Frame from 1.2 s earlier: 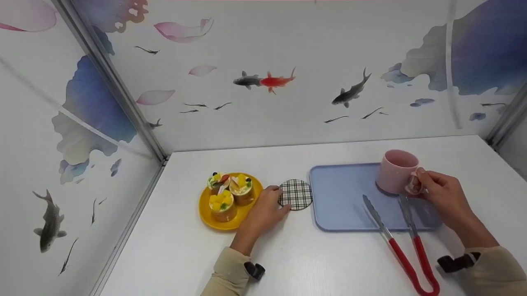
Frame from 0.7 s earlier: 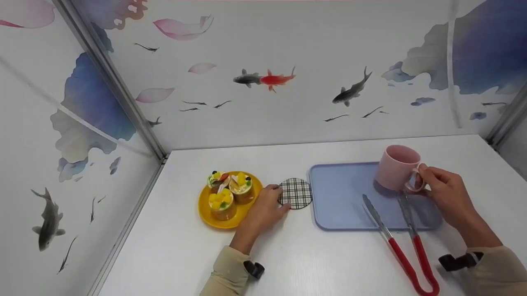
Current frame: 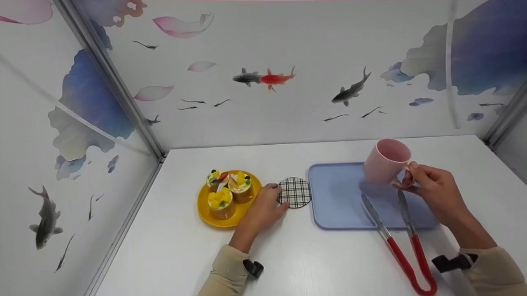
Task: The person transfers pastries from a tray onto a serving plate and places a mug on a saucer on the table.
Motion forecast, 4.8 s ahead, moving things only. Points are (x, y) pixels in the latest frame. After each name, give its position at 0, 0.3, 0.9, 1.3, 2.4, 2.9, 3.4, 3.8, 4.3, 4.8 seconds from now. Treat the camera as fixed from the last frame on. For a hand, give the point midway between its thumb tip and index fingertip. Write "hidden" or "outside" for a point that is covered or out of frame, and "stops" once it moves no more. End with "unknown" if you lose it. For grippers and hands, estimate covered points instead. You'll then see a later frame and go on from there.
pink mug: (386, 161) (378, 164) (359, 168) (347, 170) (315, 173) (302, 178) (298, 177) stops
right hand: (408, 175) (401, 176) (381, 178) (366, 177) (332, 178) (318, 182) (314, 182) (311, 183) stops

